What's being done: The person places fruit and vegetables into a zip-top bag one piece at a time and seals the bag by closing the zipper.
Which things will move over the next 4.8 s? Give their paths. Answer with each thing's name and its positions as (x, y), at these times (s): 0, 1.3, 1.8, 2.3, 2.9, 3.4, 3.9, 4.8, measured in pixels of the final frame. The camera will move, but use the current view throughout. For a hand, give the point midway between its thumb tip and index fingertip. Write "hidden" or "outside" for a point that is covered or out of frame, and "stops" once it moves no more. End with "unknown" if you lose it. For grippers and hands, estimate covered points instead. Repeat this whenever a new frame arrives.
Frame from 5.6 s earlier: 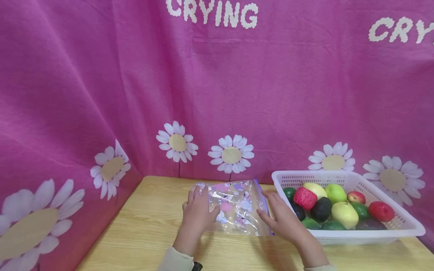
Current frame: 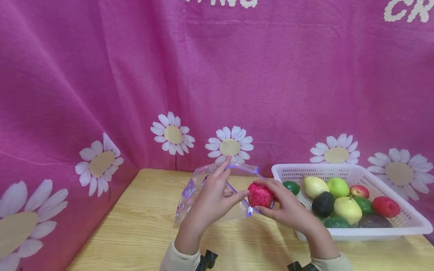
clear printed zip-top bag with purple zipper: (218, 193) (227, 192) (227, 194) (226, 193) (224, 192) (224, 192) (223, 194) (221, 196)
pinkish-red textured fruit: (260, 195) (188, 205) (187, 206) (186, 205) (184, 205) (185, 205) (186, 206) (183, 211)
pale yellow pear: (348, 210) (348, 210) (341, 206) (334, 198) (312, 203) (309, 195) (262, 194) (254, 201)
left hand: (243, 177) (239, 177) (239, 178) (238, 180) (236, 177) (235, 173) (233, 174) (231, 175)
right hand: (256, 192) (300, 183) (338, 195) (331, 187) (306, 198) (303, 191) (261, 191) (252, 195)

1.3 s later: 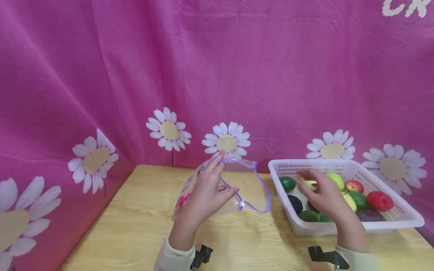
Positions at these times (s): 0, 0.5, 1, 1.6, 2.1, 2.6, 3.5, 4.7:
pale yellow pear: (348, 202) (336, 201) (329, 193) (308, 198) (305, 191) (259, 190) (251, 197) (208, 211)
left hand: (236, 173) (236, 174) (235, 176) (233, 173) (231, 169) (230, 170) (228, 171) (222, 166)
right hand: (296, 178) (333, 190) (327, 183) (302, 193) (299, 186) (257, 186) (248, 191) (289, 179)

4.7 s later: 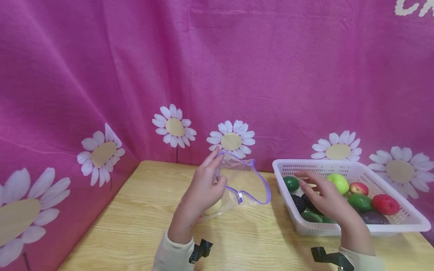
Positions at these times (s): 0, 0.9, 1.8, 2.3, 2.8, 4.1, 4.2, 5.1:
pinkish-red textured fruit: hidden hidden hidden (183, 206) hidden hidden hidden (213, 219)
pale yellow pear: (213, 207) (215, 208) (215, 208) hidden hidden hidden hidden (227, 199)
black avocado: (310, 202) hidden (307, 182) (257, 185) (253, 190) (221, 203) (222, 204) (232, 213)

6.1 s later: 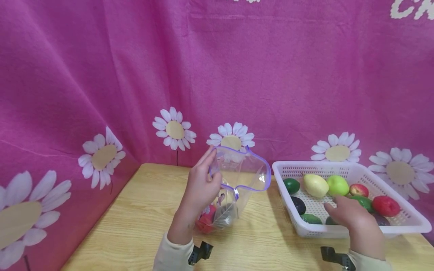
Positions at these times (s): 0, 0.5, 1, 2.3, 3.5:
bumpy green avocado: (332, 221) (326, 215) (321, 209) (261, 186) (247, 201)
left hand: (221, 159) (220, 159) (221, 159) (234, 169) (227, 163)

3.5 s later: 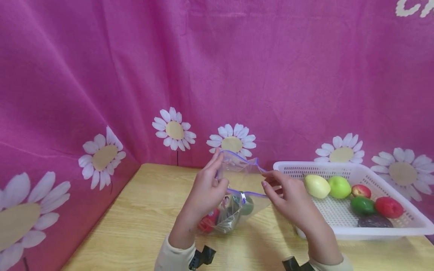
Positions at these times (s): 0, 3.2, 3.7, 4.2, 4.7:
clear printed zip-top bag with purple zipper: (235, 193) (234, 191) (234, 190) (237, 198) (240, 202)
deep red oval fruit: (389, 208) hidden (337, 184) (255, 188) (246, 184)
left hand: (227, 164) (224, 162) (225, 163) (239, 175) (244, 181)

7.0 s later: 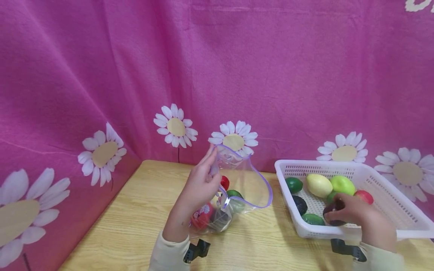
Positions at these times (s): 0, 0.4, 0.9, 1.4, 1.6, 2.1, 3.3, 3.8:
dark purple textured fruit: (335, 213) (319, 181) (259, 179) (253, 184) (253, 184) (221, 214) stops
left hand: (222, 159) (225, 161) (231, 167) (231, 171) (230, 169) (229, 167) (224, 163) (225, 162)
right hand: (325, 208) (312, 178) (265, 176) (252, 182) (252, 181) (253, 182) (298, 184) unknown

